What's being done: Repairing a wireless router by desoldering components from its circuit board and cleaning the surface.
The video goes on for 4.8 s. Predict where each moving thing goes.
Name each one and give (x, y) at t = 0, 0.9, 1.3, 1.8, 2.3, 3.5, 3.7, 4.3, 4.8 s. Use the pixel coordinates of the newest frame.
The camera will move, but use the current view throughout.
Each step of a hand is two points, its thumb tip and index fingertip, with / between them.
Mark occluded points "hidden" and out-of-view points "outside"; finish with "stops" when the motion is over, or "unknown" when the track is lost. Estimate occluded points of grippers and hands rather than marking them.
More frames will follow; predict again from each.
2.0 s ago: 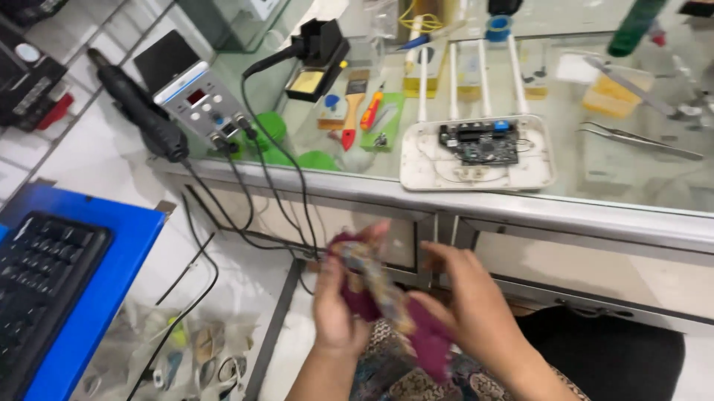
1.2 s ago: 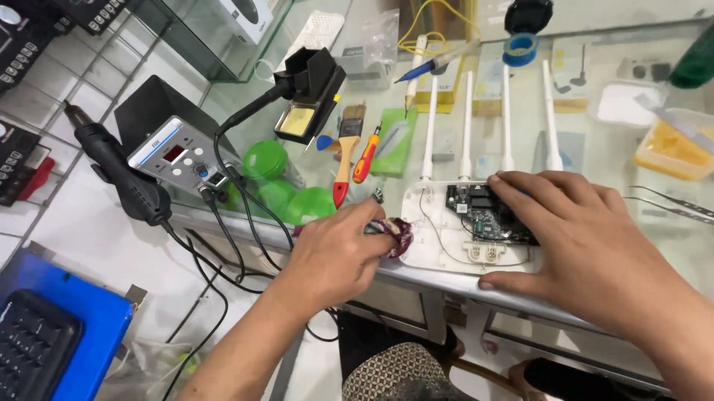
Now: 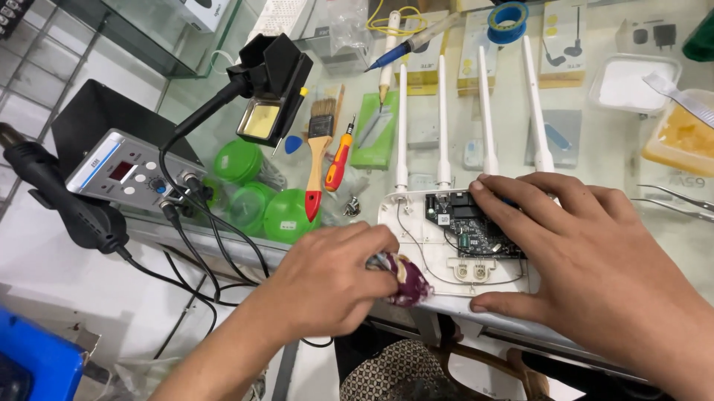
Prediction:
maroon patterned cloth: (402, 278) (411, 285) (382, 245) (388, 230) (382, 217) (429, 240) (415, 241) (410, 213) (439, 240)
left hand: (375, 271)/(384, 281) (377, 285)/(386, 293) (350, 254)/(363, 258) (370, 237)/(362, 242) (358, 230)/(365, 229) (408, 250)/(390, 255) (397, 252)/(380, 252) (395, 236)/(398, 236) (413, 253)/(410, 251)

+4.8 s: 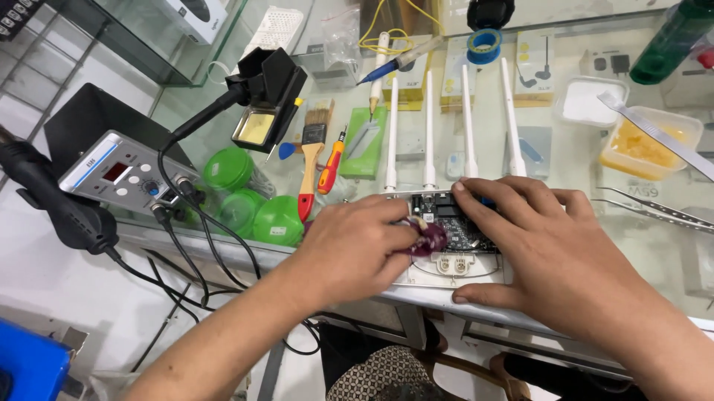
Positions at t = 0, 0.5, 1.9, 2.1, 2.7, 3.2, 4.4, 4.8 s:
maroon patterned cloth: (425, 237) (420, 237) (424, 251) (431, 267) (400, 264) (437, 285) (328, 302) (464, 395)
left hand: (401, 249)/(399, 248) (394, 247)/(398, 245) (403, 266)/(404, 264) (406, 276)/(403, 279) (379, 276)/(379, 277) (414, 299)/(412, 298) (331, 307)/(354, 298) (434, 399)/(445, 374)
right hand: (458, 302)/(461, 190) (458, 300)/(461, 189) (458, 302)/(459, 189) (458, 302)/(461, 190) (458, 302)/(459, 189) (457, 300)/(459, 190) (472, 297)/(462, 184) outside/(456, 342)

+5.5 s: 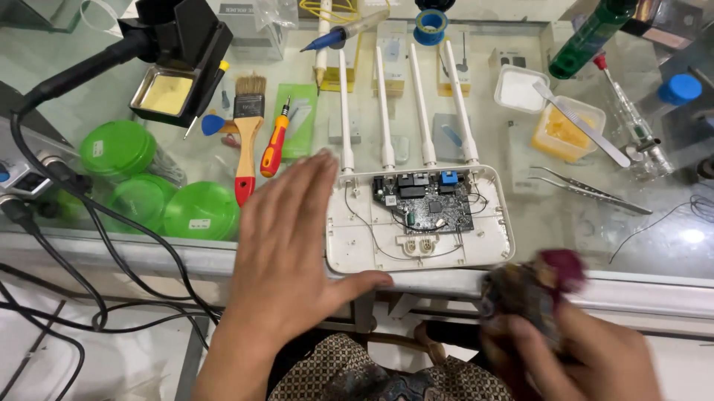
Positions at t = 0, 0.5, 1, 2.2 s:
maroon patterned cloth: (530, 295) (467, 266) (417, 258) (407, 254)
left hand: (392, 289)/(333, 169) (401, 290)/(363, 162) (401, 285)/(361, 163) (401, 295)/(354, 163)
right hand: (517, 330)/(517, 316) (451, 303)/(476, 309) (412, 292)/(417, 273) (402, 294)/(419, 288)

